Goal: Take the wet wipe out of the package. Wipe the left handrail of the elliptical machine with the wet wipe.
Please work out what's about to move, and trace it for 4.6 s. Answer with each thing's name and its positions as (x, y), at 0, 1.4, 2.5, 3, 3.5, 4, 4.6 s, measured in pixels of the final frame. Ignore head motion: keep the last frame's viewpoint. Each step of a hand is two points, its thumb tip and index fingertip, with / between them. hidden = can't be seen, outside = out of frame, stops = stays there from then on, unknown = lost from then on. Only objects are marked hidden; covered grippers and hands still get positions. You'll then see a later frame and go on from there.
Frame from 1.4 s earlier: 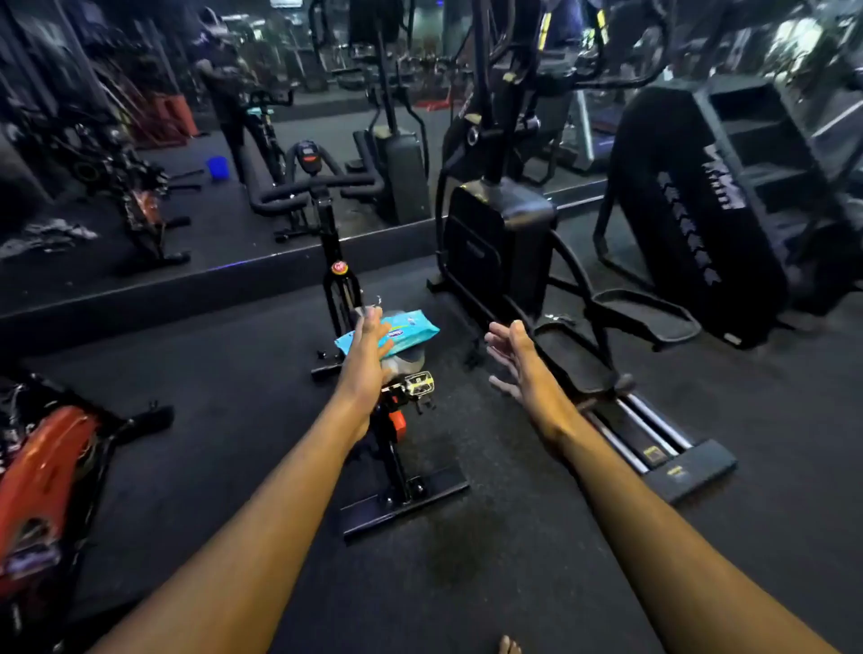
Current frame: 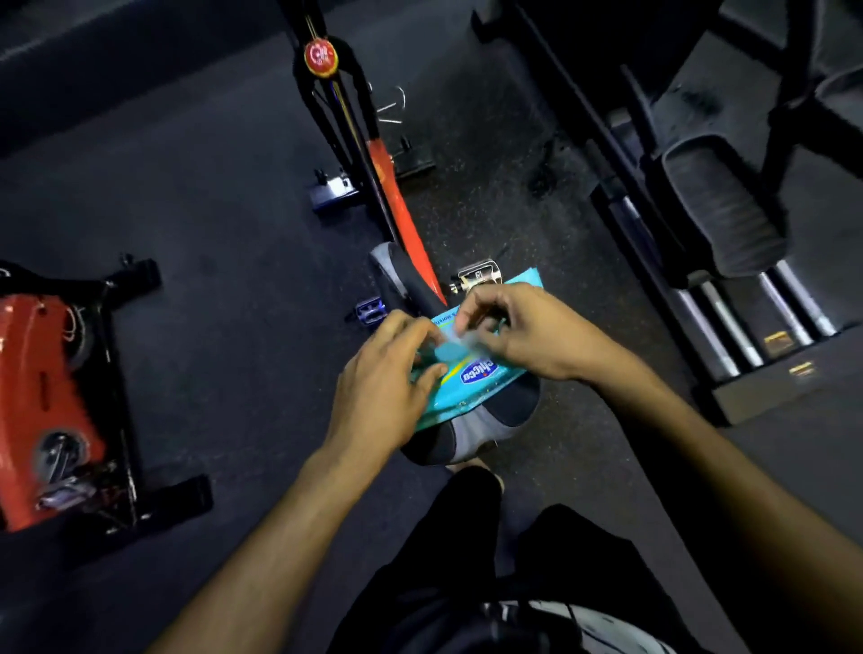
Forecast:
turquoise wet wipe package: (468, 359) (453, 340) (453, 340) (453, 340) (453, 340) hidden hidden
white wet wipe: hidden (575, 250) (817, 105) outside outside outside hidden
left hand: (443, 370)/(439, 341) (597, 257)/(589, 214) (777, 97)/(815, 63) outside outside outside unknown
right hand: (472, 337)/(462, 335) (574, 265)/(577, 213) (831, 75)/(838, 49) outside outside outside unknown

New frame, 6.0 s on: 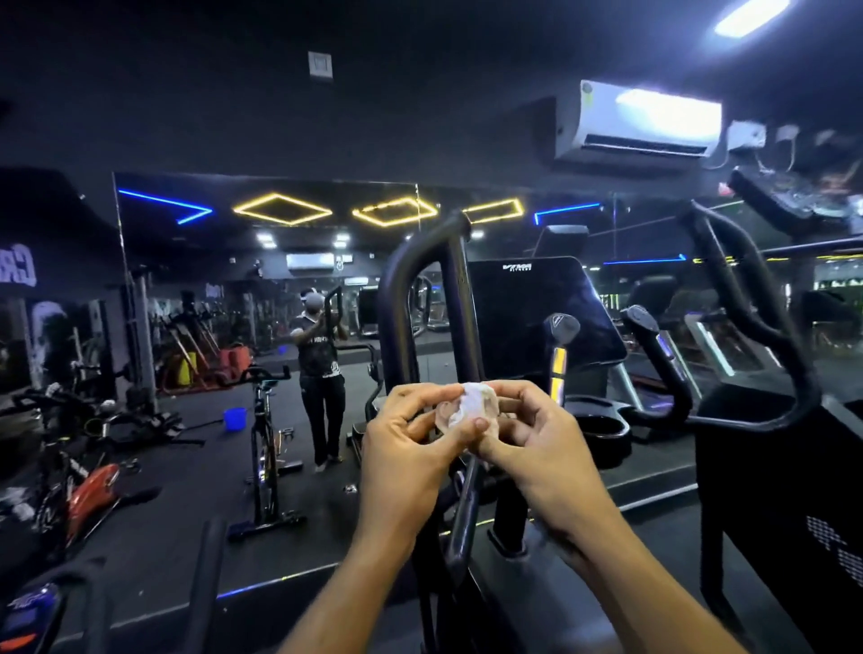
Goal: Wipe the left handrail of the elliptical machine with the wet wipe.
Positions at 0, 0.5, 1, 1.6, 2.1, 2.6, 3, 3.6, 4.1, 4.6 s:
white wet wipe: (472, 410) (494, 331) (497, 225) (455, 209) (462, 213) (467, 202) (471, 224) (458, 233) (450, 220) (445, 210)
left hand: (478, 422)/(467, 393) (470, 320)/(468, 282) (446, 251)/(433, 237) (438, 220)/(431, 243) (431, 217)/(428, 242) (429, 214)/(420, 225) (426, 210)/(419, 234) (396, 224)/(388, 258) (400, 222)/(392, 254) (396, 223)/(394, 263)
right hand: (467, 433)/(476, 399) (504, 314)/(503, 305) (498, 213)/(502, 216) (467, 220)/(450, 206) (469, 217)/(452, 205) (476, 198)/(456, 195) (489, 238)/(475, 215) (476, 255)/(458, 226) (467, 252)/(452, 223) (449, 207)/(434, 214)

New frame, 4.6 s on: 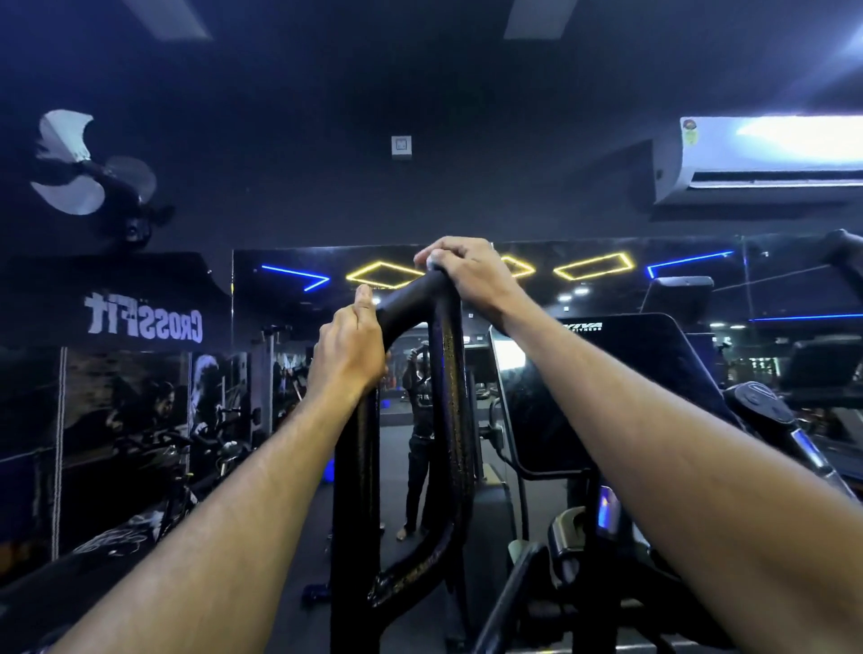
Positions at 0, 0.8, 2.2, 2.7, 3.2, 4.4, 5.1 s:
white wet wipe: (436, 260) (477, 294) (468, 342) (464, 329) (459, 324) (466, 362) (446, 261)
left hand: (361, 278)/(382, 325) (360, 284)/(372, 313) (353, 283)/(381, 320) (356, 291)/(385, 322) (356, 293)/(383, 317) (356, 291)/(387, 319) (345, 304)/(396, 340)
right hand: (441, 257)/(421, 266) (464, 289)/(453, 290) (479, 354)/(470, 344) (480, 351)/(463, 338) (472, 342)/(455, 329) (484, 374)/(461, 360) (448, 264)/(447, 268)

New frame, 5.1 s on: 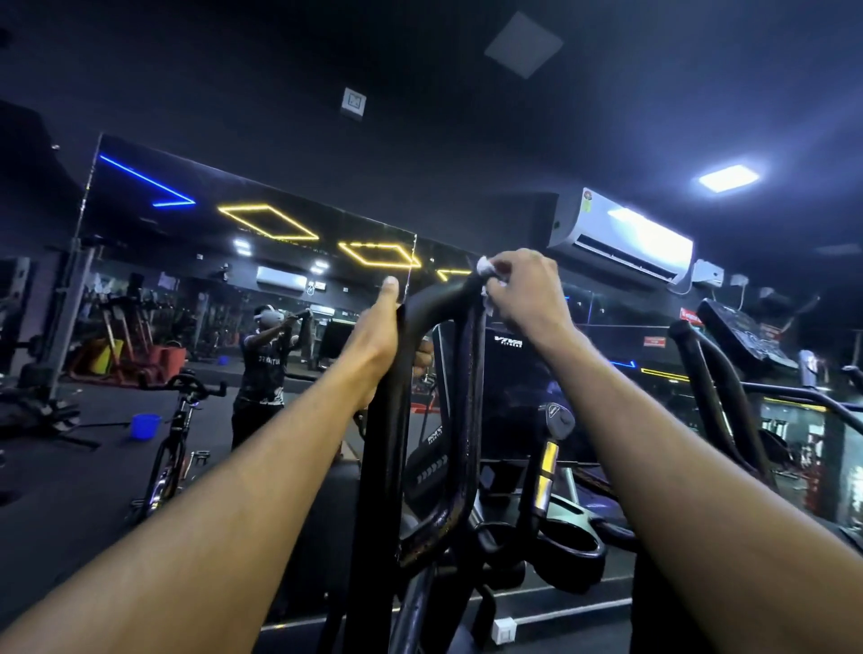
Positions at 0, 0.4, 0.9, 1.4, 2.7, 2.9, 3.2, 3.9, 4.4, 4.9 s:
white wet wipe: (487, 272) (447, 279) (424, 286) hidden (398, 314) (435, 274) (366, 344) (450, 315) (468, 355) (482, 336)
left hand: (389, 283)/(421, 329) (370, 288)/(420, 334) (366, 288)/(428, 340) (356, 277)/(432, 342) (335, 317)/(426, 362) (339, 316)/(424, 365) (338, 320)/(417, 348) (344, 316)/(427, 363) (350, 318)/(423, 365) (352, 318)/(423, 370)
right hand: (491, 276)/(483, 277) (455, 294)/(442, 285) (429, 276)/(430, 275) (454, 280)/(454, 276) (422, 328)/(397, 312) (455, 286)/(441, 271) (386, 340)/(368, 334) (467, 331)/(455, 311) (486, 384)/(472, 373) (497, 356)/(484, 344)

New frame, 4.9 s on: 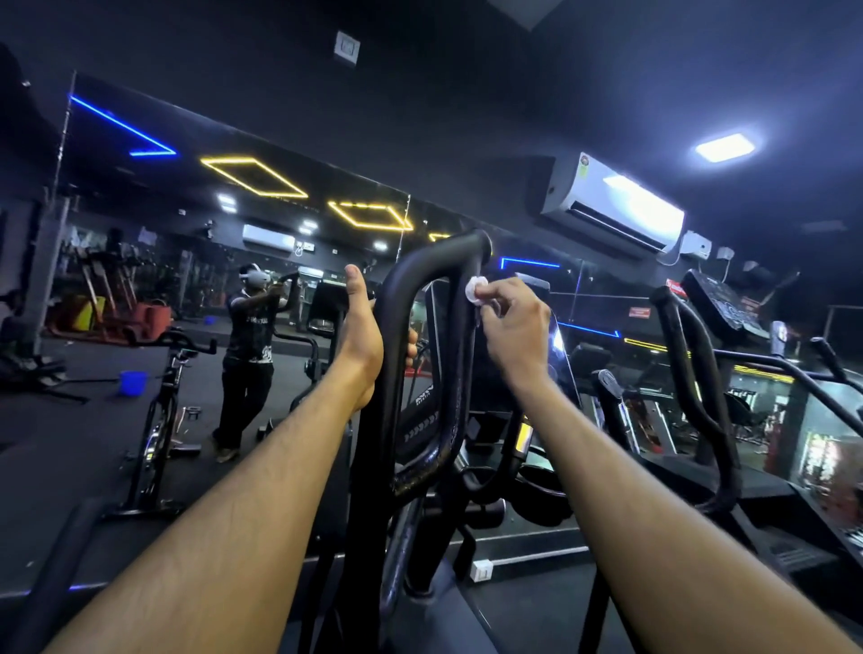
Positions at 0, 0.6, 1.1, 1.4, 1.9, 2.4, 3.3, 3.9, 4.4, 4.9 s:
white wet wipe: (476, 290) (483, 278) (471, 375) (482, 370) (457, 323) (449, 289) hidden hidden hidden (432, 444)
right hand: (488, 310)/(477, 298) (494, 290)/(483, 275) (483, 390)/(476, 388) (495, 380)/(486, 372) (472, 346)/(457, 334) (471, 299)/(462, 304) (462, 357)/(461, 358) (456, 409)/(456, 405) (458, 343)/(451, 338) (455, 459)/(440, 458)

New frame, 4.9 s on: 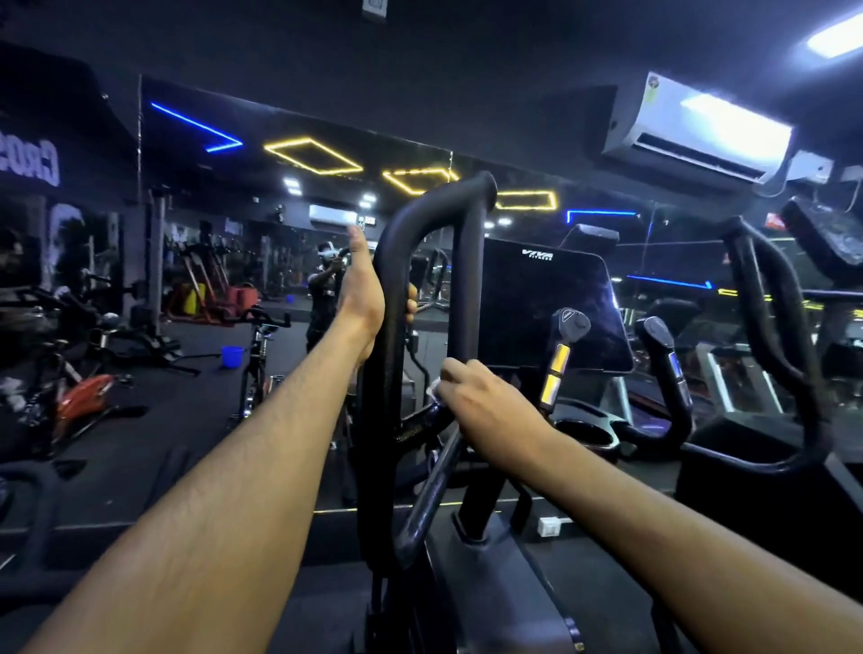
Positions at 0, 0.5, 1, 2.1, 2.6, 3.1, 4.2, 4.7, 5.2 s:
white wet wipe: (436, 392) (457, 373) (493, 297) (466, 397) (470, 381) (403, 436) (446, 298) (372, 251) (368, 254)
left hand: (353, 226)/(417, 279) (361, 228)/(417, 280) (387, 258)/(370, 262) (394, 272)/(371, 247) (352, 387)/(411, 417) (347, 402)/(373, 416) (337, 319)/(376, 319) (418, 362)/(405, 361) (414, 361)/(405, 352)
right hand: (458, 406)/(444, 405) (471, 387)/(458, 368) (502, 297)/(499, 287) (468, 411)/(469, 390) (477, 392)/(472, 373) (399, 451)/(390, 434) (444, 300)/(442, 276) (386, 279)/(373, 264) (386, 275)/(372, 258)

